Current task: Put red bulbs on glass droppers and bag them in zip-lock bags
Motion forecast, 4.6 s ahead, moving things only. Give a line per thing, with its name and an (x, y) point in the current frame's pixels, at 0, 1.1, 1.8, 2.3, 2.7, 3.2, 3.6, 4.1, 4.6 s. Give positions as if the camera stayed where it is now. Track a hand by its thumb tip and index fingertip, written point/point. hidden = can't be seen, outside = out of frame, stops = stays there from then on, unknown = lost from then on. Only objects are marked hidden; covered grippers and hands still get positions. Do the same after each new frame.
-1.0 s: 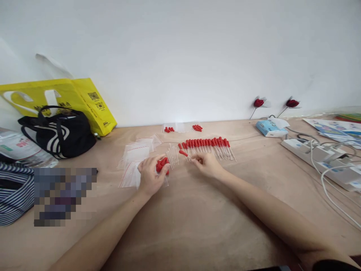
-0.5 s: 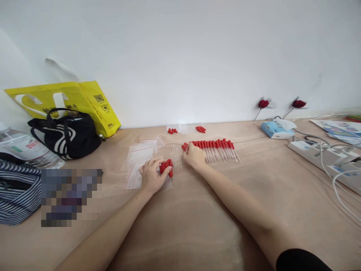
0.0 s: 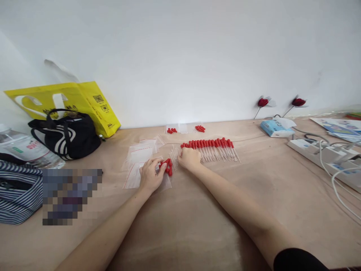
red rubber bulb: (162, 163) (183, 177) (187, 177) (186, 176) (188, 181) (189, 182) (186, 166) (184, 146) (183, 146)
clear glass dropper tube: hidden (211, 168) (201, 177) (199, 180) (200, 181) (201, 182) (199, 171) (187, 155) hidden
left hand: (165, 164)/(164, 161) (188, 178)/(190, 171) (189, 179)/(190, 178) (189, 176)/(191, 177) (192, 181)/(193, 182) (194, 183)/(195, 184) (182, 172)/(183, 164) (168, 166)/(166, 160) (170, 168)/(168, 164)
right hand: (181, 155)/(183, 155) (216, 172)/(211, 172) (205, 180)/(198, 176) (201, 184)/(195, 184) (204, 182)/(199, 182) (201, 183)/(197, 183) (200, 173)/(192, 170) (189, 152)/(190, 150) (185, 151)/(186, 152)

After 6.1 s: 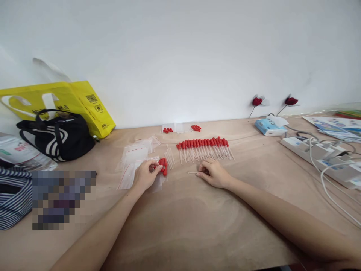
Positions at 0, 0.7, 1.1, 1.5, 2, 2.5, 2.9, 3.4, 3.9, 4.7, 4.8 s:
red rubber bulb: (158, 165) (185, 177) (183, 177) (183, 175) (182, 177) (185, 183) (181, 179) (180, 145) (178, 146) stops
clear glass dropper tube: (196, 173) (200, 171) (202, 169) (196, 174) (194, 178) (196, 183) (193, 180) (184, 154) (182, 155) hidden hidden
left hand: (160, 166)/(159, 167) (187, 180)/(189, 167) (185, 178)/(185, 178) (185, 176)/(186, 174) (185, 177)/(186, 179) (189, 183)/(189, 187) (184, 178)/(185, 177) (164, 164)/(162, 160) (163, 165)/(163, 164) (159, 165)/(158, 164) (159, 166)/(158, 163)
right hand: (198, 175)/(202, 173) (202, 170)/(202, 172) (204, 171)/(199, 171) (200, 177)/(195, 176) (198, 180)/(191, 179) (199, 182)/(193, 185) (195, 182)/(191, 181) (185, 151)/(184, 149) (182, 152)/(181, 150) (173, 159)/(174, 159) (173, 158)/(174, 159)

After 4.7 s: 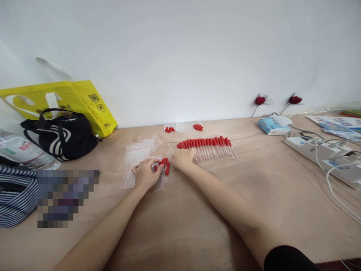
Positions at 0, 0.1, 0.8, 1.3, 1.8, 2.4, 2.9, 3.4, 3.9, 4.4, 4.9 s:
red rubber bulb: (158, 164) (158, 164) (157, 163) (182, 175) (184, 177) (185, 175) (184, 179) (185, 181) (204, 147) (215, 141) hidden
clear glass dropper tube: hidden hidden (173, 155) (201, 171) (203, 174) (199, 176) (197, 180) (197, 180) (212, 155) (218, 150) hidden
left hand: (162, 165)/(161, 163) (162, 165)/(160, 162) (160, 164)/(160, 162) (178, 179)/(182, 174) (188, 179)/(187, 177) (186, 176)/(188, 175) (188, 179)/(189, 181) (189, 180)/(189, 183) (176, 169)/(174, 161) (164, 167)/(162, 165) (162, 162)/(162, 158)
right hand: (175, 158)/(177, 159) (175, 157)/(177, 159) (179, 155)/(179, 155) (210, 171)/(212, 172) (207, 174)/(209, 174) (202, 177)/(201, 179) (201, 180)/(199, 183) (197, 179)/(195, 183) (211, 156)/(208, 156) (216, 147)/(217, 148) (203, 159)/(204, 161)

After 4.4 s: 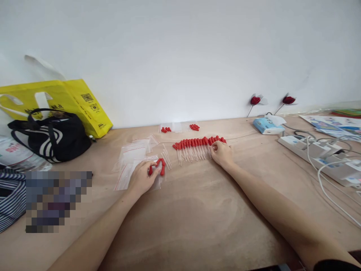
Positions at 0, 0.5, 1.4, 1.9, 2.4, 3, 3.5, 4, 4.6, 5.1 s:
red rubber bulb: (163, 162) (163, 161) (168, 178) (167, 178) (167, 178) (167, 178) (175, 177) (184, 176) (182, 181) (184, 182)
clear glass dropper tube: hidden hidden hidden hidden (175, 160) (203, 169) (201, 172) (197, 176) (195, 181) (195, 181)
clear glass dropper tube: hidden hidden hidden (166, 150) (170, 153) (176, 168) stops
left hand: (159, 168)/(157, 166) (157, 163)/(158, 159) (166, 182)/(168, 180) (160, 147)/(164, 145) (171, 145)/(170, 145) (170, 166)/(167, 166) (176, 178)/(175, 179) (184, 177)/(188, 176) (185, 180)/(187, 183) (186, 181)/(189, 183)
right hand: (212, 147)/(212, 148) (198, 159)/(200, 161) (166, 154)/(171, 153) (166, 159)/(171, 160) (175, 160)/(179, 163) (209, 170)/(211, 173) (204, 173)/(206, 174) (202, 177)/(203, 178) (198, 184)/(198, 186) (199, 181)/(196, 184)

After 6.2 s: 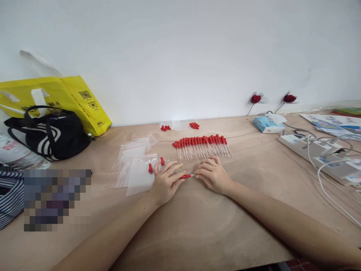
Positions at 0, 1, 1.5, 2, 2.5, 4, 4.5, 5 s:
red rubber bulb: (186, 176) (213, 139) hidden hidden hidden hidden hidden hidden
clear glass dropper tube: (197, 175) (215, 149) hidden hidden hidden hidden hidden hidden
red rubber bulb: hidden hidden (164, 171) (168, 168) (180, 167) (179, 174) (180, 176) (213, 135)
clear glass dropper tube: (177, 166) (177, 166) (176, 166) (185, 161) (193, 167) (192, 173) (192, 175) (220, 145)
left hand: (183, 178)/(187, 174) (167, 167)/(166, 163) (166, 171)/(163, 171) (170, 168)/(170, 166) (181, 168)/(184, 168) (183, 174)/(183, 174) (184, 175)/(183, 178) (165, 164)/(160, 153)
right hand: (197, 176)/(195, 176) (210, 143)/(212, 145) (174, 169)/(181, 169) (187, 164)/(189, 166) (200, 170)/(193, 168) (196, 176)/(194, 174) (196, 175)/(195, 176) (220, 145)/(219, 147)

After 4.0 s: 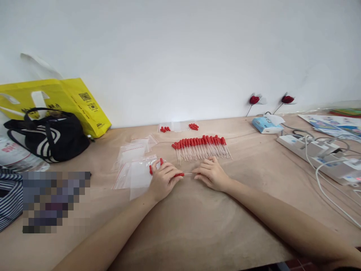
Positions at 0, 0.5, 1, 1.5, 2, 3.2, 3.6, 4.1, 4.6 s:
red rubber bulb: (179, 175) (180, 177) (212, 136) (214, 140) hidden hidden hidden hidden hidden
clear glass dropper tube: (192, 174) (192, 176) (219, 145) (219, 150) hidden hidden hidden hidden hidden
red rubber bulb: (151, 170) (151, 170) (152, 169) (152, 169) (153, 168) (180, 173) (179, 174) (183, 179) (181, 176)
clear glass dropper tube: (173, 172) (173, 172) (173, 172) (173, 172) (171, 169) (193, 172) (190, 175) stops
left hand: (182, 175)/(183, 175) (184, 176)/(182, 179) (164, 165)/(160, 155) (162, 166)/(156, 163) (157, 164)/(158, 160) (182, 174)/(185, 173) (181, 172)/(183, 174) (185, 179)/(187, 181) (183, 176)/(185, 177)
right hand: (195, 176)/(194, 175) (195, 176)/(195, 177) (220, 146)/(219, 148) (215, 147)/(216, 149) (172, 171)/(176, 172) (200, 174)/(192, 172) (196, 179)/(188, 176) (199, 178)/(192, 179) (194, 177)/(190, 176)

